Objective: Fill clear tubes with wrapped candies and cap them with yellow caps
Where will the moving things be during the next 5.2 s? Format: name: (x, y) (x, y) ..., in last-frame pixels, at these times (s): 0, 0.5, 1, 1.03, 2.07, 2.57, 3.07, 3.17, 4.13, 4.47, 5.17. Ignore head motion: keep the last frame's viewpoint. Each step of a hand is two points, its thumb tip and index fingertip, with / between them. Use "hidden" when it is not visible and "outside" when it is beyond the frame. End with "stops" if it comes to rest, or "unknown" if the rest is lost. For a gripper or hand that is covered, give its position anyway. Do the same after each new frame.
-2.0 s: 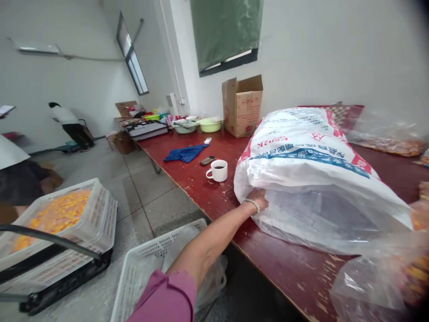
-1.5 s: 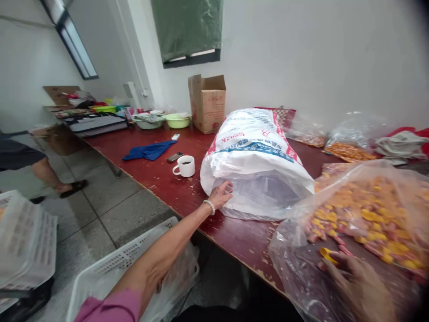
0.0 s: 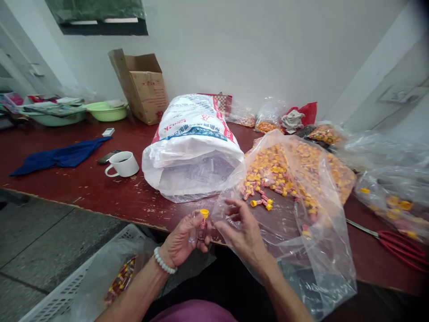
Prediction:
bunch of clear tubes: (200, 233) (199, 238) (211, 237) (210, 237) (203, 241) (196, 173) (205, 174) (205, 175) (218, 194) (213, 195) (192, 219)
yellow cap with wrapped candy: (204, 216) (201, 232) hidden hidden (201, 222) (196, 168) (207, 171) (207, 173) (220, 195) (215, 195) (181, 213)
yellow cap with wrapped candy: hidden (269, 205) (216, 233) (214, 233) (209, 224) (200, 169) hidden hidden hidden hidden (191, 213)
yellow cap with wrapped candy: hidden hidden (254, 203) (254, 203) (254, 203) (254, 203) hidden hidden (254, 214) (247, 215) (203, 211)
left hand: (204, 214)/(210, 216) (209, 225)/(207, 230) (229, 246)/(228, 235) (229, 246)/(227, 236) (219, 238)/(219, 236) (203, 173)/(204, 172) (206, 179)/(203, 177) (207, 180)/(201, 179) (214, 198)/(222, 198) (212, 198)/(217, 197) (200, 226)/(202, 216)
right hand: (219, 223)/(228, 201) (267, 204)/(269, 204) (223, 239)/(210, 224) (223, 239)/(213, 221) (200, 254)/(201, 220) (262, 204)/(259, 198) (249, 205)/(250, 205) (250, 206)/(252, 207) (253, 214)/(257, 212) (247, 217)/(252, 212) (200, 228)/(207, 209)

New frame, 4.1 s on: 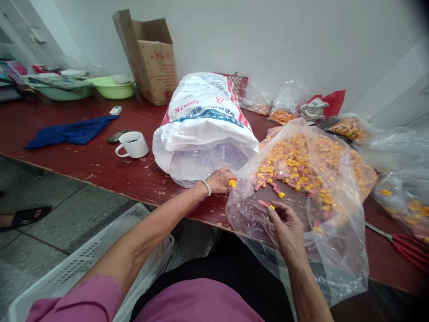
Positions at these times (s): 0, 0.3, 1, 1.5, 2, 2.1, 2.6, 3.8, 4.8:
bunch of clear tubes: (229, 182) (225, 183) (207, 206) (204, 219) (162, 224) (134, 229) hidden hidden hidden
yellow cap with wrapped candy: (232, 183) (227, 183) (196, 200) (193, 205) (154, 219) (125, 224) hidden hidden hidden
yellow cap with wrapped candy: hidden hidden (206, 200) (203, 207) (162, 217) (134, 222) hidden hidden hidden
yellow cap with wrapped candy: (268, 206) (263, 207) (219, 199) (215, 208) (171, 215) (143, 219) hidden hidden hidden
bunch of clear tubes: hidden hidden hidden hidden hidden hidden hidden (225, 206) (204, 199)
yellow cap with wrapped candy: hidden hidden hidden hidden hidden hidden hidden (246, 202) (205, 195)
left hand: (226, 186)/(234, 187) (223, 186)/(229, 185) (217, 214)/(217, 204) (216, 220)/(220, 213) (172, 225)/(172, 216) (147, 225)/(146, 220) (133, 223)/(130, 219) (223, 216)/(232, 209) (211, 185)/(214, 187)
right hand: (269, 206)/(271, 203) (264, 208)/(267, 204) (217, 216)/(224, 197) (205, 233)/(215, 205) (213, 233)/(222, 204) (233, 222)/(241, 203) (261, 209)/(266, 203) (248, 203)/(248, 199) (266, 198)/(266, 193)

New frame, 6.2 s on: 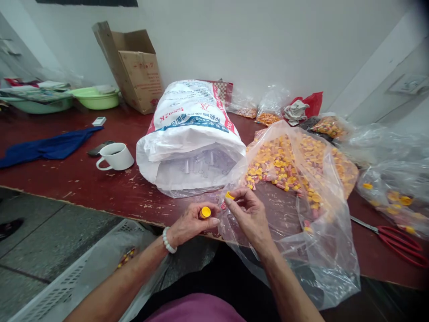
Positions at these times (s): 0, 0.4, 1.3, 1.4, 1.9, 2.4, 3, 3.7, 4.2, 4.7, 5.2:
bunch of clear tubes: (207, 216) (210, 233) (202, 163) (202, 166) (197, 169) (195, 190) (205, 228) (199, 242) (197, 245) (189, 246) (94, 276)
yellow cap with wrapped candy: (206, 212) (203, 218) (204, 162) (204, 166) (199, 169) (191, 186) (195, 220) (188, 226) (186, 226) (178, 232) (86, 270)
yellow cap with wrapped candy: (228, 199) (218, 216) hidden hidden hidden (200, 186) (208, 223) (198, 223) (197, 225) (187, 228) (95, 264)
yellow cap with wrapped candy: hidden hidden hidden hidden (250, 181) (255, 194) (217, 220) (210, 223) (208, 231) (198, 231) (103, 262)
left hand: (218, 220)/(219, 213) (219, 229)/(221, 229) (200, 167)/(205, 165) (200, 168)/(205, 168) (195, 170)/(198, 171) (204, 190)/(203, 184) (217, 234)/(217, 229) (207, 234)/(212, 230) (208, 238)/(207, 235) (196, 238)/(202, 234) (111, 258)/(109, 262)
right hand: (229, 198)/(231, 198) (207, 243)/(217, 215) (264, 195)/(262, 191) (265, 194)/(261, 190) (249, 180)/(248, 178) (256, 193)/(257, 192) (226, 227)/(216, 214) (198, 260)/(207, 226) (194, 264)/(203, 233) (183, 266)/(190, 227) (214, 241)/(218, 213)

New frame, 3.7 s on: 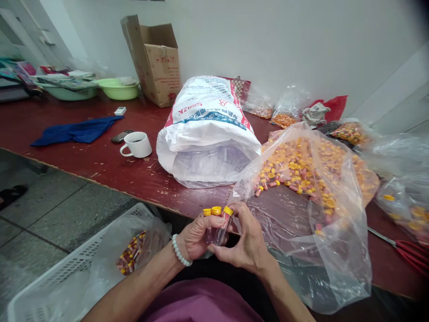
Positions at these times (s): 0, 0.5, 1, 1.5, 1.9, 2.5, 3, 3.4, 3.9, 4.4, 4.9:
bunch of clear tubes: (217, 228) (215, 230) (206, 231) (115, 249) hidden hidden hidden hidden hidden hidden hidden
yellow cap with wrapped candy: (207, 213) (205, 213) (197, 217) (109, 242) hidden hidden hidden hidden hidden hidden hidden
yellow cap with wrapped candy: (217, 211) (215, 212) (205, 215) (116, 238) hidden hidden hidden hidden hidden hidden hidden
yellow cap with wrapped candy: (228, 212) (225, 219) (215, 219) (122, 238) hidden hidden hidden hidden hidden hidden hidden
bunch of clear tubes: hidden hidden hidden hidden hidden hidden (211, 192) (223, 214) (224, 217) (225, 219) (233, 221)
yellow cap with wrapped candy: hidden hidden hidden hidden hidden hidden hidden hidden hidden (260, 186) (251, 211)
left hand: (225, 222)/(229, 219) (226, 226)/(225, 223) (214, 224)/(219, 222) (129, 235)/(128, 239) (135, 211)/(133, 210) (196, 170)/(204, 171) (219, 197)/(222, 192) (224, 208)/(233, 209) (233, 276)/(236, 272) (241, 232)/(238, 227) (247, 233)/(246, 231)
right hand: (215, 244)/(226, 214) (211, 247)/(222, 220) (200, 248)/(209, 214) (228, 230)/(233, 205) (245, 218)/(248, 204) (281, 217)/(282, 211) (243, 205)/(248, 188) (225, 218)/(226, 202) (216, 247)/(219, 243) (257, 185)/(260, 186) (247, 213)/(252, 211)

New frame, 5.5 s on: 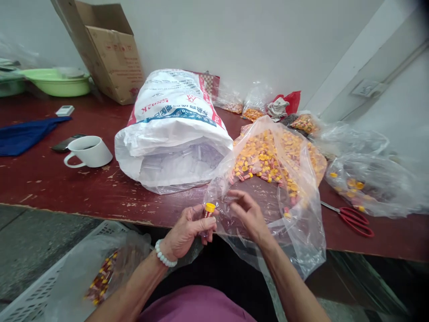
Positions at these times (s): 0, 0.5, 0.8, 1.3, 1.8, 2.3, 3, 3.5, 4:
bunch of clear tubes: (207, 224) (205, 222) (209, 226) (213, 230) (206, 237) (203, 237) (151, 165) (163, 169) (183, 209)
yellow cap with wrapped candy: (210, 209) (209, 210) (214, 214) (222, 212) (210, 215) (198, 218) (155, 161) (166, 168) (179, 206)
yellow cap with wrapped candy: hidden hidden (239, 192) (218, 227) (206, 231) (210, 221) hidden hidden (188, 202)
yellow cap with wrapped candy: hidden hidden hidden hidden hidden hidden hidden (238, 178) (224, 189)
left hand: (217, 223)/(219, 217) (216, 221)/(217, 216) (220, 226)/(220, 220) (226, 241)/(223, 237) (222, 242)/(220, 242) (215, 232)/(216, 235) (155, 167)/(155, 168) (164, 171)/(165, 169) (196, 213)/(195, 200)
right hand: (230, 204)/(232, 195) (246, 169)/(247, 176) (239, 192)/(241, 195) (223, 219)/(221, 219) (226, 233)/(206, 228) (204, 252)/(204, 219) (249, 183)/(247, 179) (238, 181)/(238, 177) (223, 193)/(227, 189)

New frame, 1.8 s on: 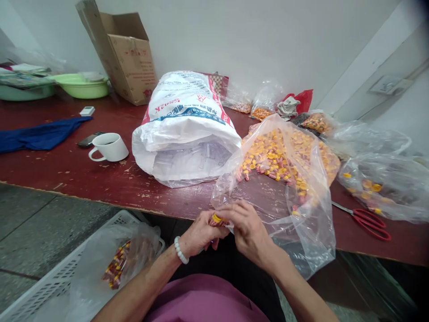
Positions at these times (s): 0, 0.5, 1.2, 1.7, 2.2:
bunch of clear tubes: (214, 225) (212, 225) (164, 160) (174, 164) (194, 199)
yellow cap with wrapped candy: (219, 205) (207, 207) (167, 156) (177, 162) (190, 196)
yellow cap with wrapped candy: (216, 219) (219, 210) hidden hidden (198, 194)
yellow cap with wrapped candy: hidden hidden hidden (246, 175) (233, 182)
left hand: (230, 231)/(228, 230) (224, 221)/(225, 224) (167, 161)/(167, 163) (175, 165)/(175, 164) (206, 203)/(205, 192)
right hand: (234, 222)/(216, 215) (213, 239)/(214, 208) (256, 180)/(254, 177) (245, 178)/(245, 174) (232, 185)/(235, 182)

